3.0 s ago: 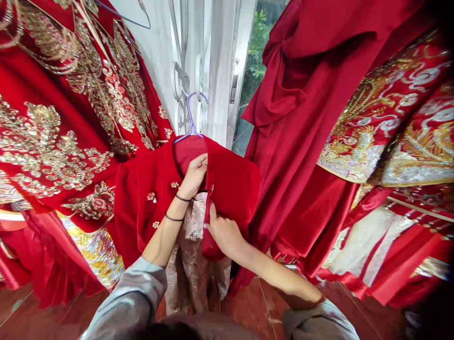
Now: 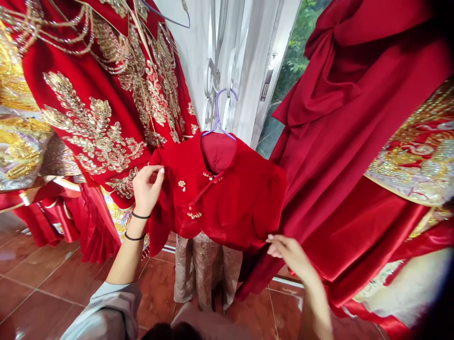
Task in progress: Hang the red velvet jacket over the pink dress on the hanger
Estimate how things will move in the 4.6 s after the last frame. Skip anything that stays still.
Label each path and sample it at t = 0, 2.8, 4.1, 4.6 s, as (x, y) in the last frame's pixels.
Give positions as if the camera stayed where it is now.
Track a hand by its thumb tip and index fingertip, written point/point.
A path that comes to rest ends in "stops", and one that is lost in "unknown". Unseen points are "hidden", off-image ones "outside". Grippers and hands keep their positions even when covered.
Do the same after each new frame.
pink brocade dress: (206, 267) (211, 230) hidden hidden
purple wire hanger: (218, 130) (219, 145) (223, 147) (223, 147)
left hand: (165, 170)/(166, 170) (168, 157)/(169, 151) unknown
right hand: (275, 230)/(270, 238) (236, 214)/(234, 216) unknown

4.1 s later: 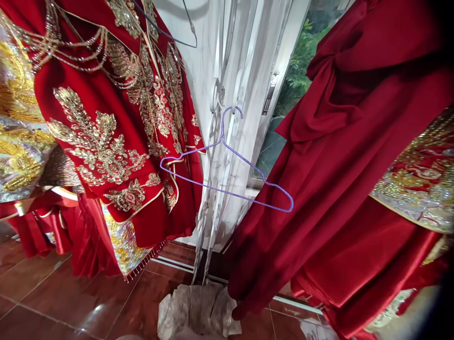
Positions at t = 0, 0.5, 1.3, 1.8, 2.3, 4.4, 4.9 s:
pink brocade dress: hidden hidden (192, 246) (206, 251) (220, 240) (213, 236) (213, 236)

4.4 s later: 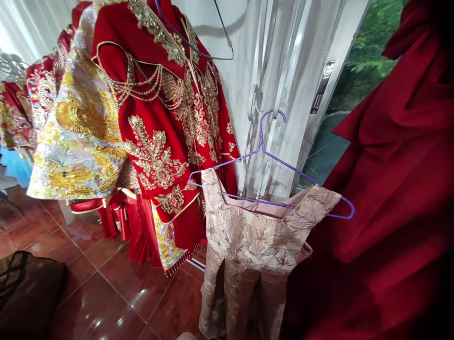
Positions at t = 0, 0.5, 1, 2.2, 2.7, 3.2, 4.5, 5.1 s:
red velvet jacket: hidden hidden (252, 275) (216, 247) (178, 241) (193, 243) (217, 225) (230, 225)
purple wire hanger: (262, 170) (262, 170) (262, 170) (262, 170) (262, 170) (262, 170) (262, 170) (267, 161)

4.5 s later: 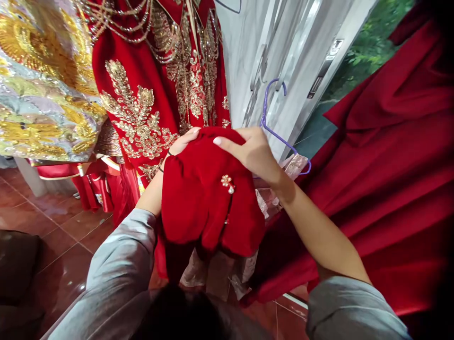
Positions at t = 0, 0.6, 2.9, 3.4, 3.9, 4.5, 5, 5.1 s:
red velvet jacket: (209, 194) (222, 194) (221, 171) (233, 176) (241, 181) (245, 190) (260, 201) (253, 199)
purple wire hanger: (265, 130) (266, 133) (266, 143) (265, 136) (265, 126) stops
left hand: (203, 130)/(205, 135) (230, 139)/(221, 147) (286, 173)/(281, 161) unknown
right hand: (215, 141)/(228, 151) (238, 148)/(237, 153) (330, 167)/(329, 156) (292, 185)/(298, 178) (241, 227)/(240, 204) (325, 193)/(313, 205) (337, 254)/(349, 254) (310, 250)/(310, 253)

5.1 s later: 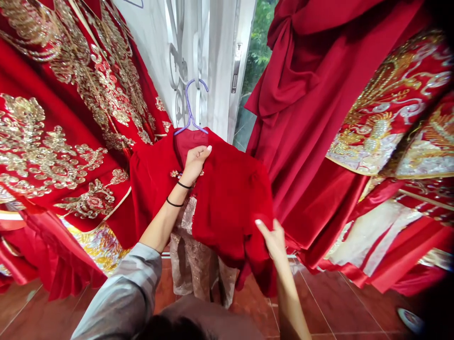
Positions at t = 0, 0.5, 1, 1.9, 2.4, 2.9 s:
red velvet jacket: (209, 194) (213, 193) (204, 188) (207, 194) (206, 189) (202, 187)
left hand: (215, 145)/(210, 157) (184, 171)/(181, 172) (161, 185)/(159, 185) (182, 172)/(196, 176) (179, 186)/(178, 190) (184, 182)/(184, 184)
right hand: (262, 218)/(264, 220) (201, 236)/(217, 221) (218, 182)/(217, 172) (183, 208)/(190, 188) unknown

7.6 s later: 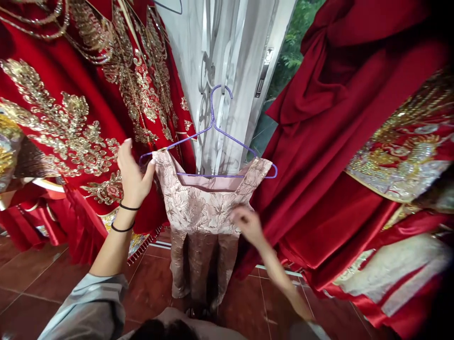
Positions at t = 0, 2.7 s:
pink brocade dress: (204, 227) (189, 236)
left hand: (155, 162)/(141, 142) (165, 176)/(161, 173)
right hand: (242, 198)/(239, 199) (232, 221)/(225, 215)

